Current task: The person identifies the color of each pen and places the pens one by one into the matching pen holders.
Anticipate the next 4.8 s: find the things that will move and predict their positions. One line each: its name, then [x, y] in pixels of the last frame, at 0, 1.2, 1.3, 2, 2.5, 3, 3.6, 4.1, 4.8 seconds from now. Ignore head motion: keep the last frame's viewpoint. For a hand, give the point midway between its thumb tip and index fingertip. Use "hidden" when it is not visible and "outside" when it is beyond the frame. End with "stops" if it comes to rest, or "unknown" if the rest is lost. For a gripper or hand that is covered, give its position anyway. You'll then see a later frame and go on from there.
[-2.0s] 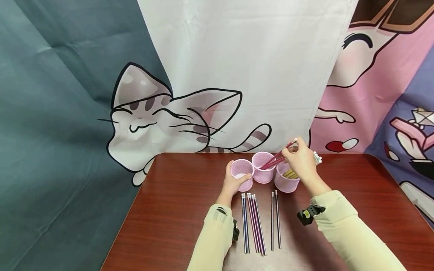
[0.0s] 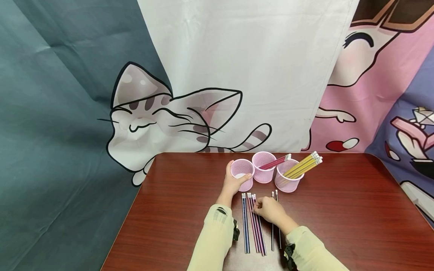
red pencil: [258, 224] [259, 224] [259, 224] [260, 216] [268, 195] [278, 166] [276, 162] stops
right hand: [255, 212] [258, 213] [258, 213] [261, 205] [268, 183] [282, 159] [283, 159] [280, 165] [276, 173]

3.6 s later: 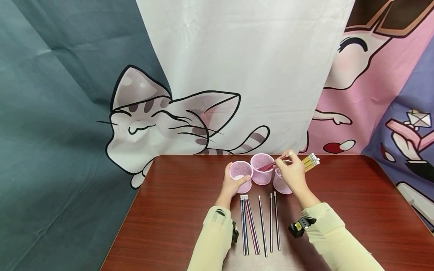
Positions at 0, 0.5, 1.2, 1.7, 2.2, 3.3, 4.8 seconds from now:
red pencil: [251, 224] [251, 224] [251, 224] [251, 224] [251, 224] [249, 221] [270, 181]
right hand: [281, 160] [279, 166] [274, 174] [249, 210] [249, 215] [248, 215] [269, 176]

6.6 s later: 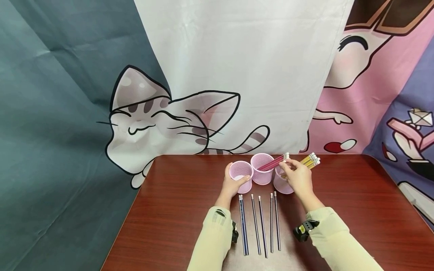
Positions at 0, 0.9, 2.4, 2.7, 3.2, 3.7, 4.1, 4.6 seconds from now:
dark blue striped pencil: [242, 225] [242, 225] [236, 224] [236, 219] [237, 206] [235, 186] [227, 163] [229, 171]
left hand: [240, 171] [222, 188] [239, 209] [239, 204] [237, 192] [232, 170] [222, 154] [225, 169]
right hand: [283, 163] [289, 175] stops

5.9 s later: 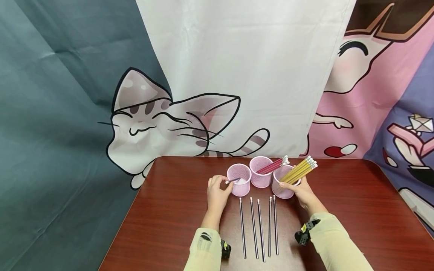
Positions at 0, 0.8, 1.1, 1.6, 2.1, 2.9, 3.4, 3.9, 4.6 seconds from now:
dark blue striped pencil: [243, 228] [243, 228] [243, 228] [242, 224] [252, 217] [237, 167] [231, 166] [231, 175] [233, 179]
left hand: [230, 183] [243, 211] [242, 212] [242, 209] [257, 202] [231, 163] [226, 166] [227, 174] [231, 181]

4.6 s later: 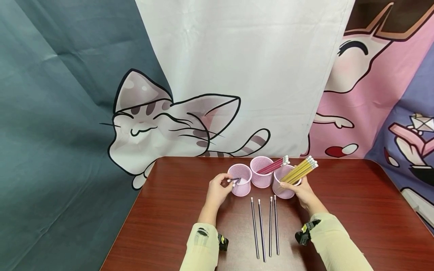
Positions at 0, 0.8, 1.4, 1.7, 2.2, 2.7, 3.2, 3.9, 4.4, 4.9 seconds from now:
dark blue striped pencil: [255, 228] [255, 228] [255, 228] [255, 228] [252, 227] [252, 224] [262, 216] [258, 183] [230, 162] [232, 173]
left hand: [232, 181] [228, 192] [253, 213] [253, 217] [252, 217] [254, 213] [264, 206] [253, 172] [225, 160] [229, 172]

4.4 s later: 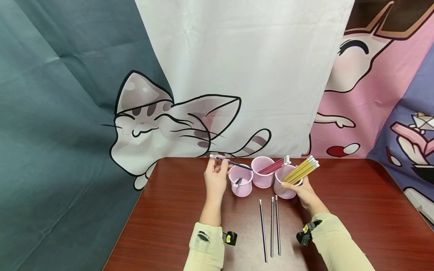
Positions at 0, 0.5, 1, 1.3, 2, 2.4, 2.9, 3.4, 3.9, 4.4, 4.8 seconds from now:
dark blue striped pencil: [231, 163] [233, 174] [237, 178] [238, 178] [239, 179] [239, 179] [239, 179] [239, 179] [239, 179] [239, 179] hidden
dark blue striped pencil: [263, 230] [263, 230] [263, 230] [263, 230] [263, 230] [263, 230] [263, 230] [262, 229] [260, 219] [262, 205] [255, 180]
left hand: [226, 160] [230, 172] [234, 177] [234, 178] [234, 197] [256, 212] [262, 215] [260, 216] [259, 205] [262, 190] [253, 172]

